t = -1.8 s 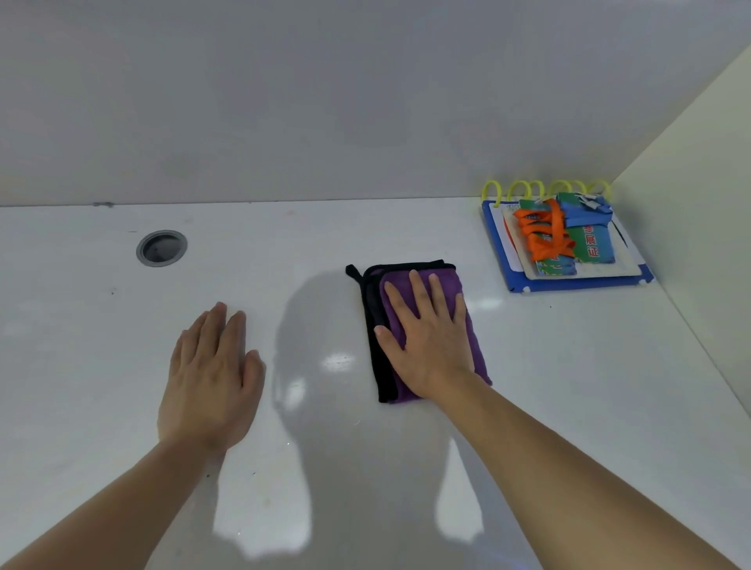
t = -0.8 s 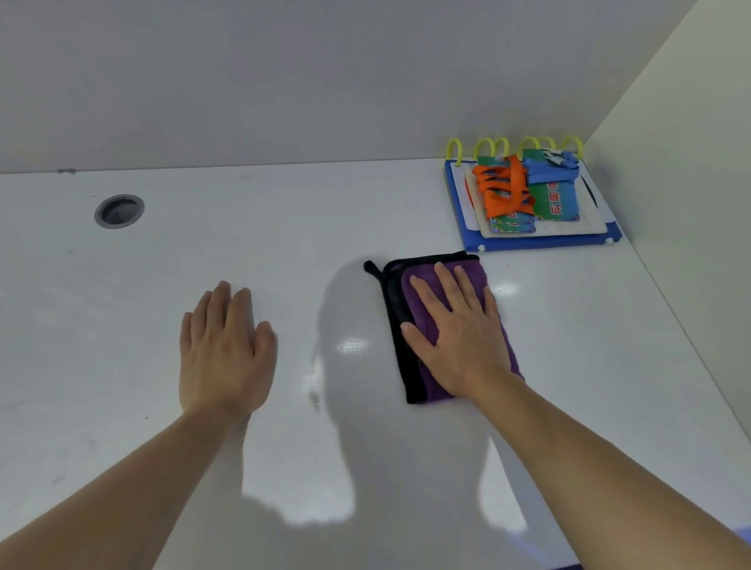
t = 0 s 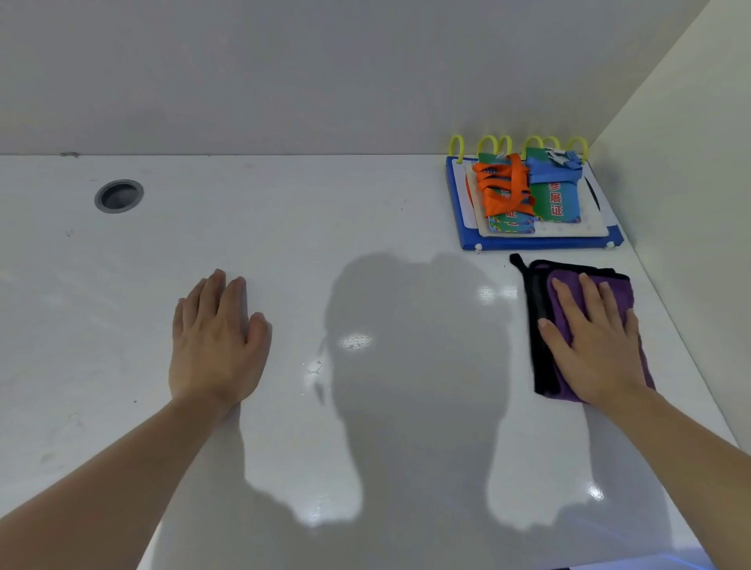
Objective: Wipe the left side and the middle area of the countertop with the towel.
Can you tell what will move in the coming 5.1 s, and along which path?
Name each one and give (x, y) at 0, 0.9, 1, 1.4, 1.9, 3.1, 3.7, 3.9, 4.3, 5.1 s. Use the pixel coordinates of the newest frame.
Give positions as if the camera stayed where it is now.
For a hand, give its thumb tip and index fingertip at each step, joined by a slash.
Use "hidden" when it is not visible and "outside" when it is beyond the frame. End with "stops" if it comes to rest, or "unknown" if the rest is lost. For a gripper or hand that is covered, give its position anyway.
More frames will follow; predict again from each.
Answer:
purple towel with black trim: (587, 331) (347, 382) (354, 383) (466, 384) (428, 440) (368, 462) (217, 383) (203, 350) (207, 269) (153, 213)
left hand: (250, 317)/(239, 289) (243, 322)/(247, 303) (243, 323)/(248, 307) (258, 363)/(256, 343) (249, 395)/(249, 359) (133, 402)/(147, 372) outside outside outside outside
right hand: (548, 318)/(561, 282) (296, 383)/(307, 328) (308, 384)/(317, 331) (423, 377)/(433, 326) (377, 434)/(391, 374) (317, 452)/(335, 393) (165, 370)/(206, 316) (154, 336)/(191, 286) (158, 257)/(193, 217) (100, 202)/(129, 168)

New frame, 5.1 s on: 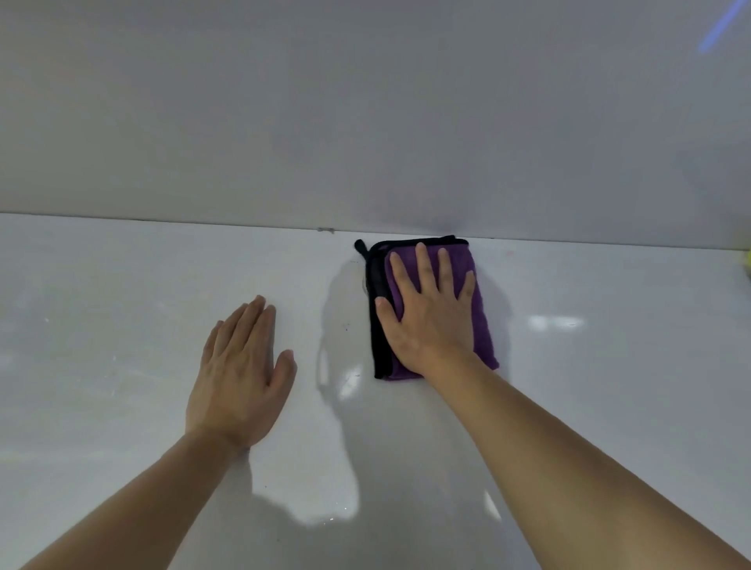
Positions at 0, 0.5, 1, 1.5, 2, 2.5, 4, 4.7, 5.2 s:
purple towel with black trim: (428, 308) (363, 309) (488, 298) (476, 302) (329, 312) (393, 310) (430, 423) (547, 475) (391, 527)
left hand: (283, 349)/(265, 305) (279, 351)/(265, 308) (277, 351)/(264, 307) (278, 350)/(265, 307) (263, 353)/(260, 307) (267, 352)/(258, 309) (272, 389)/(280, 354) (275, 514)/(279, 451) (276, 511)/(283, 450)
right hand: (383, 295)/(398, 253) (320, 301)/(335, 256) (449, 282)/(473, 246) (433, 288)/(456, 251) (279, 305)/(297, 263) (350, 300)/(371, 259) (381, 407)/(405, 353) (493, 454)/(515, 397) (327, 520)/(354, 441)

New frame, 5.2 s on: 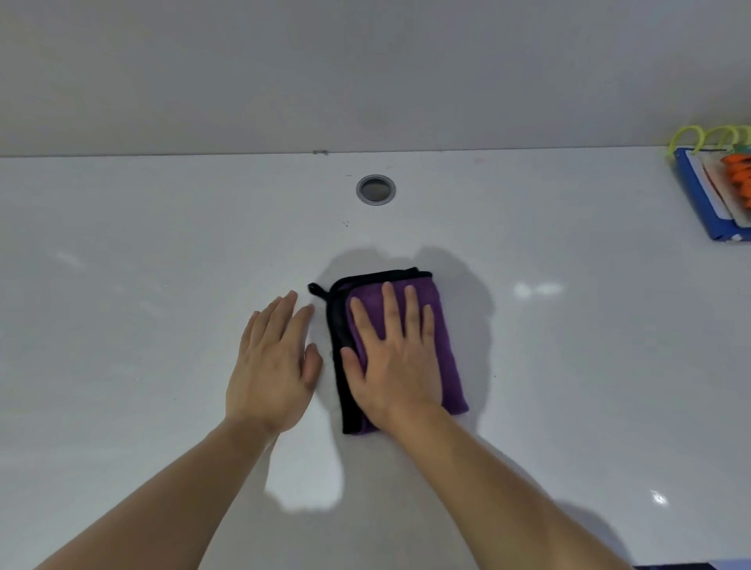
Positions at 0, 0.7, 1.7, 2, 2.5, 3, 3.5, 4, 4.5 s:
purple towel with black trim: (394, 349) (461, 357) (390, 420) (358, 435) (470, 460) (409, 475) (365, 387) (356, 291) (341, 239)
left hand: (306, 346)/(306, 310) (301, 352)/(300, 318) (252, 430)/(251, 379) (253, 430)/(250, 381) (250, 433)/(251, 382) (252, 428)/(252, 378) (243, 420)/(255, 384) (192, 289)/(188, 258) (146, 250)/(137, 226)
right hand: (346, 345)/(361, 296) (419, 351)/(438, 303) (338, 414)/(357, 358) (309, 431)/(326, 373) (425, 446)/(441, 386) (359, 460)/(388, 399) (321, 372)/(343, 326) (321, 278)/(336, 243) (304, 231)/(317, 195)

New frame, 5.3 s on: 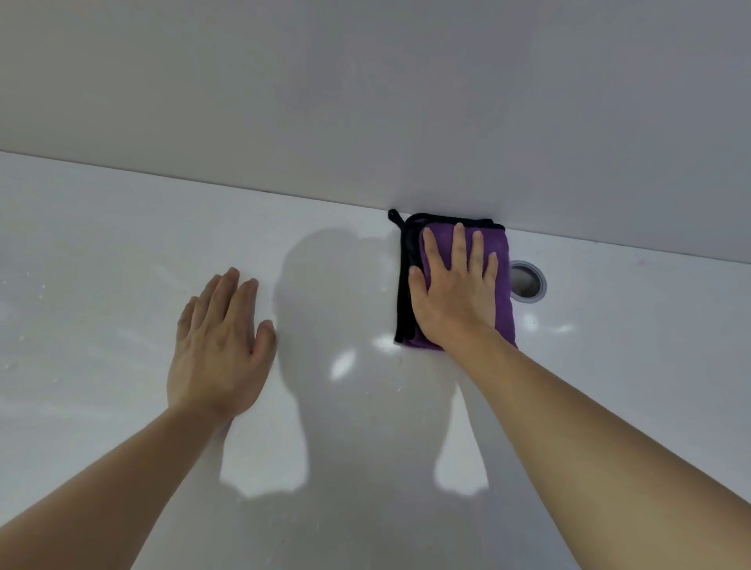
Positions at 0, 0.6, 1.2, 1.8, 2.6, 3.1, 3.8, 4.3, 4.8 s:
purple towel with black trim: (455, 281) (342, 310) (471, 280) (379, 280) (412, 273) (413, 284) (303, 341) (497, 394) (398, 426)
left hand: (260, 321)/(246, 281) (251, 323)/(245, 281) (253, 322)/(244, 280) (235, 318)/(238, 281) (176, 312)/(178, 279) (179, 313)/(178, 274) (180, 316)/(182, 278) (185, 321)/(197, 289) (175, 414)/(194, 368)
right hand: (417, 267)/(434, 229) (297, 301)/(307, 256) (434, 264)/(454, 229) (336, 265)/(360, 227) (374, 259)/(397, 224) (374, 269)/(402, 234) (256, 328)/(283, 280) (456, 376)/(488, 331) (346, 407)/(377, 351)

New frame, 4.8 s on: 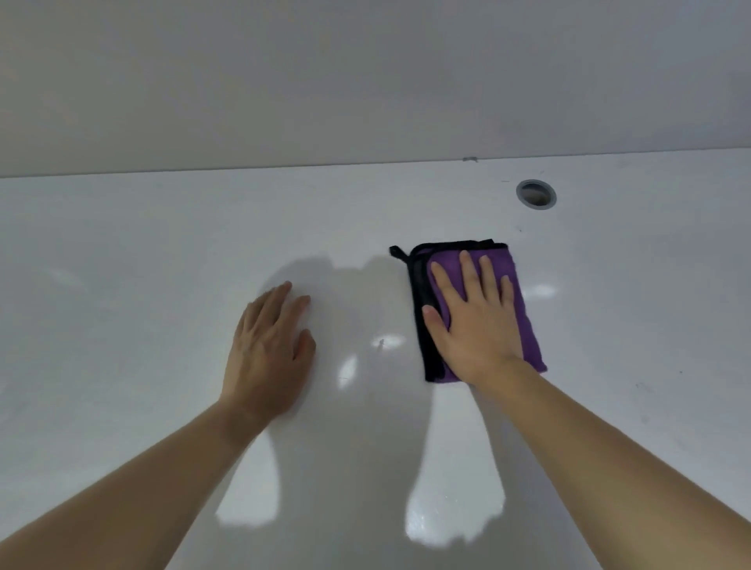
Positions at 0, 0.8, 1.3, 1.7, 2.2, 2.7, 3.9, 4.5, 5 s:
purple towel with black trim: (474, 310) (436, 349) (556, 344) (488, 390) (374, 450) (452, 446) (323, 471) (292, 395) (270, 321)
left hand: (299, 336)/(299, 304) (289, 375)/(282, 336) (288, 374)/(285, 339) (283, 386)/(283, 353) (289, 454)/(278, 400) (285, 456)/(278, 406) (192, 447)/(195, 401) (108, 389)/(114, 347) (96, 308)/(90, 270)
right hand: (430, 304)/(440, 262) (394, 348)/(400, 299) (517, 334)/(526, 292) (441, 385)/(447, 331) (319, 455)/(327, 390) (405, 446)/(411, 382) (269, 465)/(295, 402) (244, 384)/(270, 330) (231, 311)/(247, 269)

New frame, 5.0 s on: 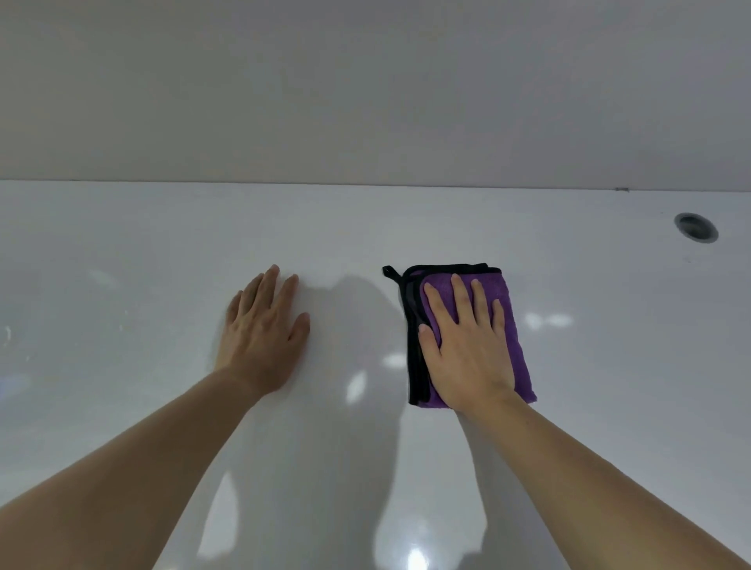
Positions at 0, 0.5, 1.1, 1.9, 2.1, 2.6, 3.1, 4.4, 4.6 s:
purple towel with black trim: (465, 336) (436, 274) (436, 242) (359, 242) (407, 234) (434, 235) (331, 276) (371, 322) (336, 340)
left hand: (300, 312)/(287, 274) (278, 256)/(262, 230) (271, 259)/(259, 232) (275, 258)/(262, 230) (276, 259)/(261, 231) (274, 258)/(261, 231) (260, 259)/(260, 229) (262, 261)/(263, 239) (244, 261)/(256, 238)
right hand: (427, 323)/(435, 283) (408, 265)/(408, 235) (402, 230)/(416, 201) (323, 229)/(337, 199) (370, 219)/(388, 193) (398, 222)/(416, 195) (287, 267)/(300, 231) (329, 309)/(349, 270) (292, 328)/(314, 288)

